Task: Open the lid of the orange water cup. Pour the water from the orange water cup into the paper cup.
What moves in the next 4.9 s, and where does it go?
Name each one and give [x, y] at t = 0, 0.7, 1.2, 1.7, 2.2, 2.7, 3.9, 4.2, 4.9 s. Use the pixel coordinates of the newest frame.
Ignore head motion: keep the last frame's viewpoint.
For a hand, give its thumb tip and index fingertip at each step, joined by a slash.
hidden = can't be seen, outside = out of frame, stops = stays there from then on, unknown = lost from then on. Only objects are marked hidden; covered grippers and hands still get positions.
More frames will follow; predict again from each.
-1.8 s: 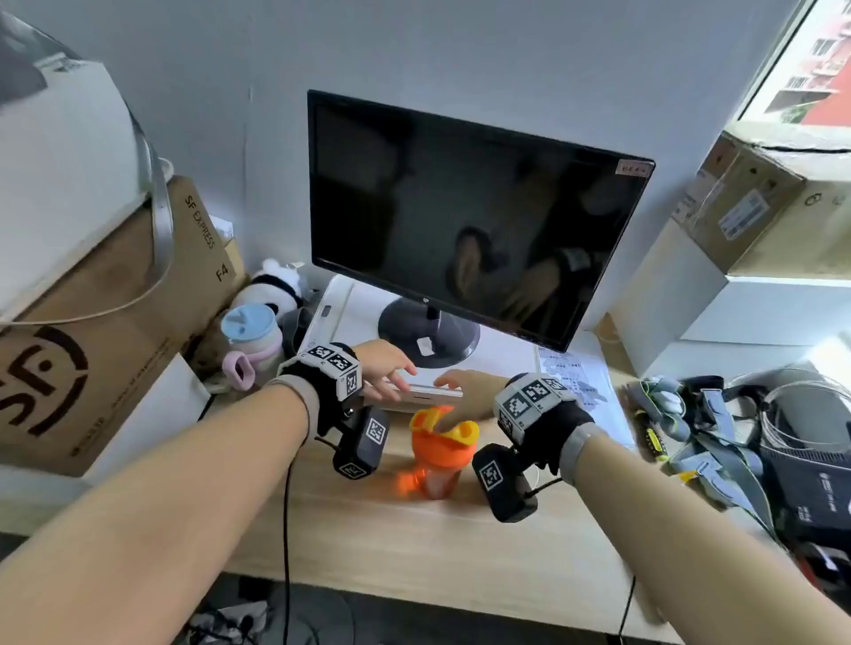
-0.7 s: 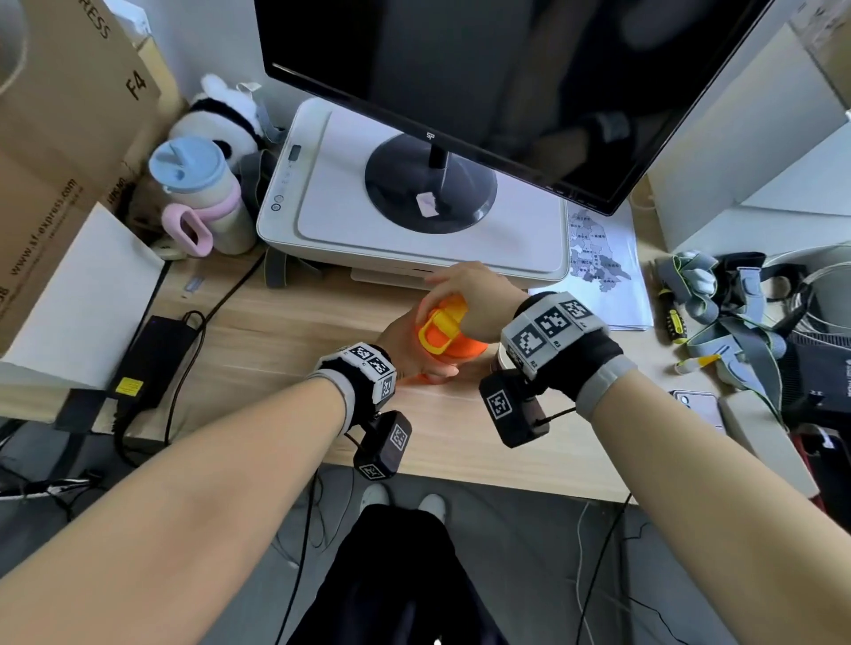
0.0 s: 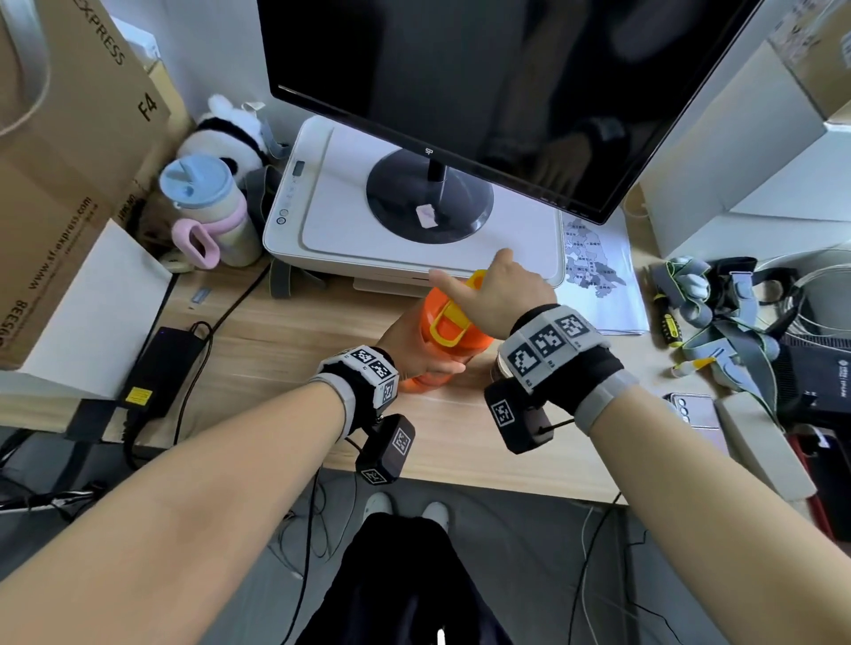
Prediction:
translucent orange water cup: [437, 359] [437, 348] [443, 349] [447, 345] [453, 348] [454, 343] [496, 337] [500, 338] [506, 339]
orange lid with yellow flip cap: [457, 318] [458, 311] [465, 309] [469, 308] [477, 309] [487, 300] [591, 340] [593, 344] [590, 348]
left hand: [462, 370]/[457, 319] [460, 364]/[459, 304] [467, 361]/[459, 303] [466, 362]/[458, 305] [481, 369]/[466, 310] [469, 366]/[468, 307] [485, 379]/[485, 303] stops
right hand: [433, 275]/[493, 276] [444, 281]/[470, 267] [494, 304]/[429, 280] [503, 287]/[458, 278] [476, 305]/[483, 253] [491, 300]/[488, 265] [616, 319]/[602, 340] [620, 321]/[610, 349] [617, 324]/[601, 346]

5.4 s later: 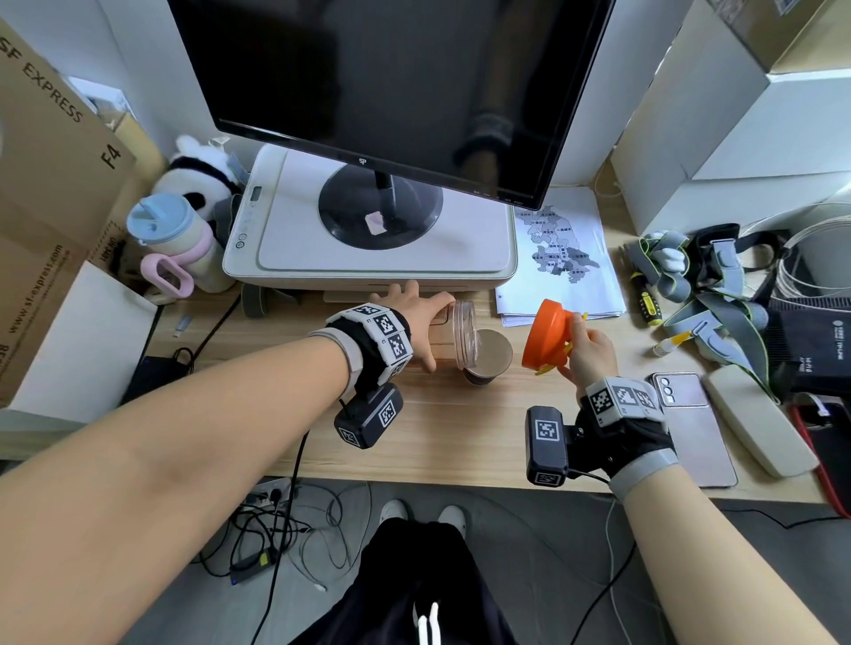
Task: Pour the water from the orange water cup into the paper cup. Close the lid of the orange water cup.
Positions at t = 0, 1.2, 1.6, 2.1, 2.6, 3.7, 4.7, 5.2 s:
translucent orange water cup: [441, 334] [445, 329] [435, 336] [409, 336] [398, 351] [395, 355] stops
orange lid with yellow flip cap: [548, 336] [549, 339] [552, 332] [478, 298] [397, 310] [392, 318] stops
left hand: [432, 376]/[446, 304] [433, 369]/[448, 300] [445, 370]/[440, 298] [427, 368]/[407, 304] [421, 369]/[408, 320] [411, 368]/[401, 315] [414, 372]/[400, 320] [413, 378]/[408, 329]
right hand: [573, 309]/[562, 334] [576, 313]/[562, 334] [576, 305]/[565, 328] [481, 263]/[488, 271] [381, 303]/[391, 277] [396, 288]/[387, 278] [403, 290]/[432, 306] [383, 327]/[401, 292]

